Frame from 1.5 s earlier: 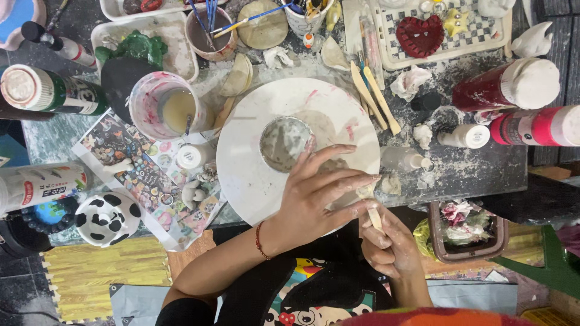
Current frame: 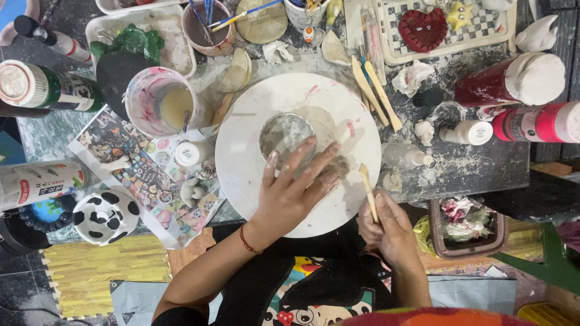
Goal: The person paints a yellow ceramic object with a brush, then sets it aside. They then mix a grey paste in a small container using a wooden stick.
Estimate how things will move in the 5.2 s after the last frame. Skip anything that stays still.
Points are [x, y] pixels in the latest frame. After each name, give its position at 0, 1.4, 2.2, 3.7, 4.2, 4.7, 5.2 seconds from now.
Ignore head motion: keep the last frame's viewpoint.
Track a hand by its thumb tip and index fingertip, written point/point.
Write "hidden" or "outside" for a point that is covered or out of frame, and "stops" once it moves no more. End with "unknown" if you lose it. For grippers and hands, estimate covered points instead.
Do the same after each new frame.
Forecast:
small blue-and-white ceramic bowl: [287, 140] [295, 154] [297, 167] [293, 193] [288, 184] [290, 171] [293, 174]
wooden sculpting stick: [371, 199] [369, 180] [361, 160] [318, 175] [350, 177] [366, 154] [342, 186]
left hand: [332, 184]/[334, 176] [310, 177]/[279, 137] [316, 188]/[291, 148] [277, 228]/[305, 150] [251, 200]/[301, 145] [267, 182]/[284, 132] [267, 162]/[303, 140]
right hand: [383, 199]/[368, 214] [344, 177]/[355, 169] [332, 161]/[339, 159] [292, 194]/[284, 181] [320, 190]/[323, 175] [340, 161]/[348, 153] [319, 187]/[322, 182]

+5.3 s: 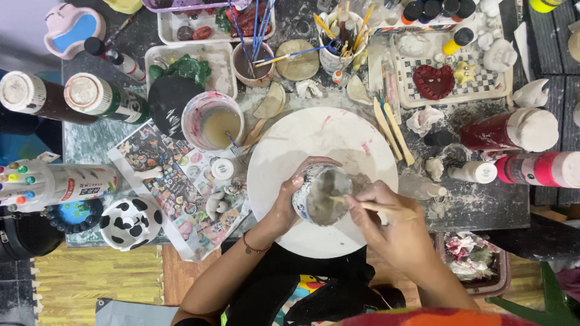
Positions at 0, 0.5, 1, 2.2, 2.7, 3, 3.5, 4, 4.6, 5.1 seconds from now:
small blue-and-white ceramic bowl: [323, 195] [329, 199] [327, 196] [326, 198] [335, 192] [337, 187] [347, 187] [350, 186] [354, 186] [357, 184]
wooden sculpting stick: [373, 206] [384, 204] [382, 216] [352, 231] [377, 210] [373, 213] [377, 236] [390, 232] [377, 241] [390, 232]
left hand: [303, 177]/[331, 163] [313, 179]/[343, 173] [305, 171]/[339, 174] [318, 179]/[345, 173] [323, 175]/[337, 167] [325, 170]/[344, 165] [332, 175]/[352, 161] [333, 196]/[348, 156] [346, 185]/[353, 158] [349, 195]/[350, 154]
right hand: [355, 207]/[358, 203] [357, 199]/[362, 189] [362, 211]/[368, 207] [356, 226]/[358, 228] [358, 215]/[363, 214] [368, 223]/[368, 219] [366, 218]/[372, 222] [383, 226]/[381, 225] [357, 225]/[368, 228] [384, 218]/[379, 222]

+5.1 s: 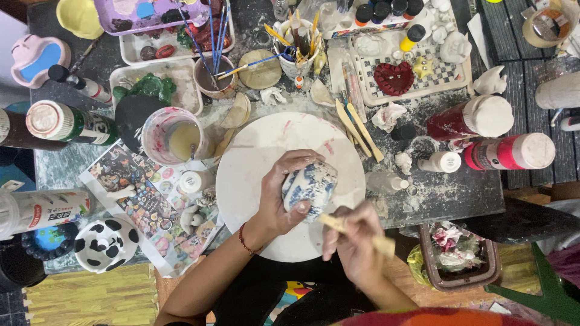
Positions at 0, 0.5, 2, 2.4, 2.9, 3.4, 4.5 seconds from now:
small blue-and-white ceramic bowl: [310, 188] [308, 181] [265, 157] [256, 154] stops
wooden sculpting stick: [356, 233] [352, 209] [378, 209] [376, 215] [370, 224] [383, 219] [338, 182]
left hand: [304, 199]/[307, 161] [270, 149]/[317, 149] [285, 178]/[248, 130] [347, 218]/[334, 174] [334, 200]/[340, 186] [322, 191]/[325, 178] [323, 224]/[315, 174]
right hand: [349, 220]/[345, 224] [338, 209]/[344, 209] [378, 205]/[380, 208] [374, 210]/[376, 210] [365, 221]/[373, 218] [381, 218]/[390, 218] [346, 200]/[338, 175]

